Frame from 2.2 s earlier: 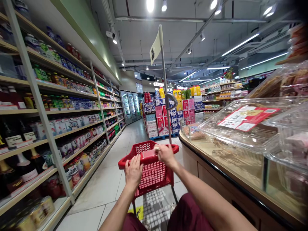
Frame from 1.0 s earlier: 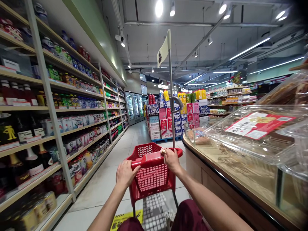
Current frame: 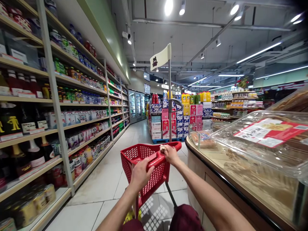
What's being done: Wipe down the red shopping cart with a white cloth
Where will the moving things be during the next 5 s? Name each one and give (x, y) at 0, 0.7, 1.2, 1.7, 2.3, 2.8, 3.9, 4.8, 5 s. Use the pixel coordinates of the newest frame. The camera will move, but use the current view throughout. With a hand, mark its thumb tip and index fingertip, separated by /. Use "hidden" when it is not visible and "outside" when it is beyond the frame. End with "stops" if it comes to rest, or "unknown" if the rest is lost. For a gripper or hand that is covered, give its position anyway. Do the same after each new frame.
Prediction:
red shopping cart: (147, 168) (147, 171) (147, 175) (150, 175) (149, 175) (148, 178) (149, 179) stops
white cloth: (163, 149) (168, 162) (171, 160) (180, 160) (177, 180) (165, 162) hidden hidden (168, 164)
left hand: (151, 168)/(149, 161) (161, 175)/(155, 163) (157, 183)/(156, 167) (158, 184)/(158, 168) (158, 182)/(158, 168) (151, 185)/(150, 171) (145, 192)/(146, 174) (149, 183)/(148, 169) (166, 173)/(164, 160)
right hand: (164, 152)/(158, 150) (173, 164)/(167, 160) (175, 161)/(169, 156) (183, 165)/(179, 162) (183, 176)/(178, 172) (171, 163)/(167, 160) unknown

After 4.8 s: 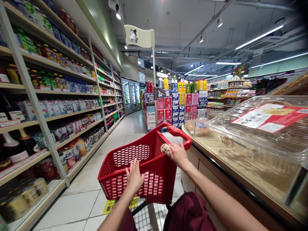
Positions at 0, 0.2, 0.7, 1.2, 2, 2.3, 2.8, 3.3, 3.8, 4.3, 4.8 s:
white cloth: hidden (162, 154) (144, 167) (125, 174) (138, 170) (111, 172) (119, 173) (116, 173) (136, 166) (155, 158) (158, 156)
left hand: (142, 174)/(141, 160) (159, 163)/(158, 150) (147, 166)/(149, 162) (125, 175)/(127, 168) (134, 175)/(139, 166) (108, 177)/(112, 165) (119, 177)/(123, 168) (118, 178)/(121, 169) (135, 173)/(139, 163) (150, 166)/(152, 157) (157, 162)/(159, 155)

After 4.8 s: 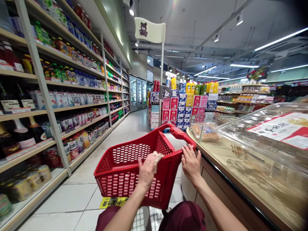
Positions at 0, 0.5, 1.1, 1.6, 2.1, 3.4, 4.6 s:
white cloth: (157, 158) (161, 160) (169, 182) (136, 192) (110, 189) (123, 179) (154, 183)
left hand: (156, 165)/(158, 157) (159, 165)/(159, 154) (141, 183)/(146, 172) (125, 192)/(128, 180) (112, 191)/(117, 191) (109, 195)/(112, 188) (140, 188)/(144, 176)
right hand: (182, 156)/(179, 149) (165, 160)/(162, 151) (172, 176)/(169, 175) (142, 194)/(136, 187) (113, 201)/(110, 188) (123, 188)/(117, 186) (159, 181)/(152, 177)

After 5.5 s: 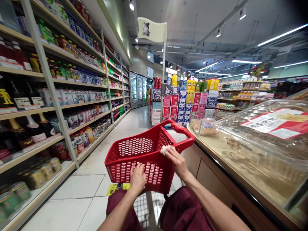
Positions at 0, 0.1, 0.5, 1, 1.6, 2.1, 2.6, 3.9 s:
white cloth: (164, 150) (159, 153) (145, 164) (118, 162) (116, 185) (135, 158) (150, 164) (175, 141)
left hand: (142, 175)/(145, 166) (140, 176)/(143, 167) (138, 175)/(141, 170) (112, 180)/(115, 176) (102, 186)/(104, 183) (124, 177)/(126, 171) (137, 172)/(139, 166) (133, 172)/(134, 157)
right hand: (170, 162)/(164, 158) (165, 162)/(159, 159) (151, 166)/(146, 161) (123, 169)/(118, 167) (112, 184)/(110, 184) (137, 170)/(132, 168) (152, 167)/(147, 164) (172, 146)/(167, 144)

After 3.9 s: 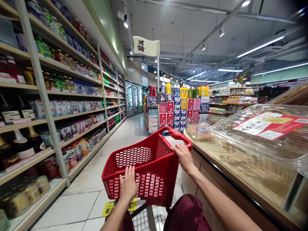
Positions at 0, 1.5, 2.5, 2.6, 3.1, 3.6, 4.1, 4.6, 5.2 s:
red shopping cart: (144, 168) (147, 165) (148, 163) (149, 163) (148, 163) (149, 163) (150, 161) stops
white cloth: (174, 148) (154, 157) (153, 157) (144, 163) (149, 158) (149, 158) (137, 167) (141, 165) (156, 156)
left hand: (133, 183)/(133, 166) (142, 182)/(141, 166) (135, 182)/(135, 167) (135, 182)/(135, 167) (135, 184)/(135, 168) (129, 186)/(127, 171) (129, 186)/(129, 171) (131, 185)/(131, 170) (125, 186)/(124, 172)
right hand: (171, 152)/(166, 150) (158, 161)/(154, 158) (156, 160)/(152, 157) (151, 163)/(146, 161) (151, 163)/(146, 160) (150, 164)/(146, 160) (144, 169)/(140, 165) (145, 169)/(140, 165) (161, 160)/(156, 155)

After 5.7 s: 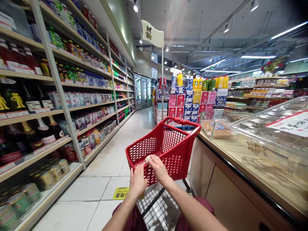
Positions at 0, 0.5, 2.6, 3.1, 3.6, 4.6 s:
white cloth: (148, 159) (167, 158) (170, 162) (157, 164) (157, 169) (155, 178)
left hand: (142, 180)/(141, 165) (151, 176)/(153, 164) (153, 180)/(155, 164) (151, 178)/(153, 164) (151, 180)/(155, 165) (141, 180)/(148, 166)
right hand: (153, 163)/(148, 159) (169, 166)/(164, 160) (174, 167)/(169, 161) (166, 169)/(161, 164) unknown

